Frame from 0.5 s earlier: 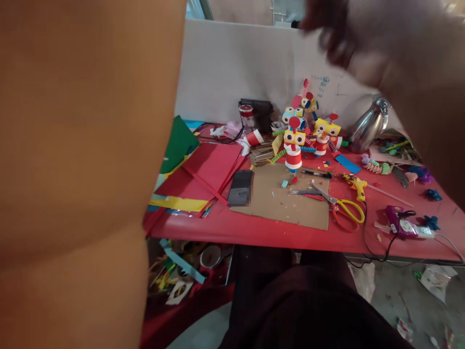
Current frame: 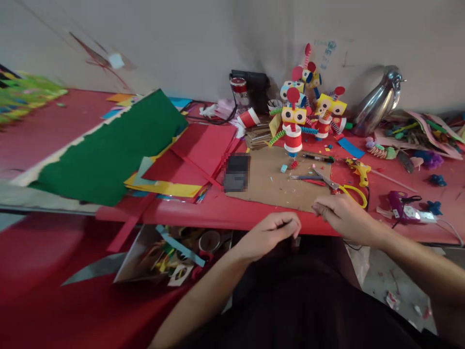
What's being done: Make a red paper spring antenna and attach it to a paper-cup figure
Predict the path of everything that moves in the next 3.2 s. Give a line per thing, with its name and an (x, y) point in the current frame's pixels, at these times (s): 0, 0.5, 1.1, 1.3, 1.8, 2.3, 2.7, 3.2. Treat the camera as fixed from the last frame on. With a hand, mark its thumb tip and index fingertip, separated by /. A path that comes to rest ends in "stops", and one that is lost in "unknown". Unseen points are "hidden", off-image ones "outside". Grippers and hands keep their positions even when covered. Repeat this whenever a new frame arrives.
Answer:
left hand: (304, 222)/(295, 239) (301, 210)/(295, 227) (273, 234)/(274, 241) (292, 260)/(287, 272) (311, 304)/(326, 268) (275, 235)/(275, 227) (275, 220)/(275, 215) (272, 217)/(276, 214)
right hand: (315, 208)/(314, 220) (295, 198)/(285, 203) (280, 241)/(277, 249) (276, 240)/(271, 244) (297, 270)/(291, 269) unknown

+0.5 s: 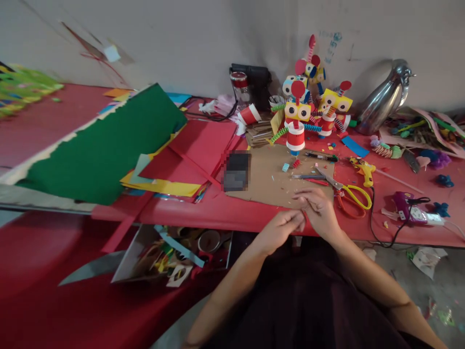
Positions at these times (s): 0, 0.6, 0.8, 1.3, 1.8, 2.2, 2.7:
left hand: (305, 211)/(298, 228) (275, 235)/(275, 242) (294, 263)/(289, 274) (316, 313)/(330, 271) (277, 236)/(277, 227) (277, 220)/(276, 214) (274, 217)/(277, 213)
right hand: (299, 198)/(287, 203) (282, 242)/(279, 250) (278, 242)/(272, 246) (300, 274)/(293, 272) unknown

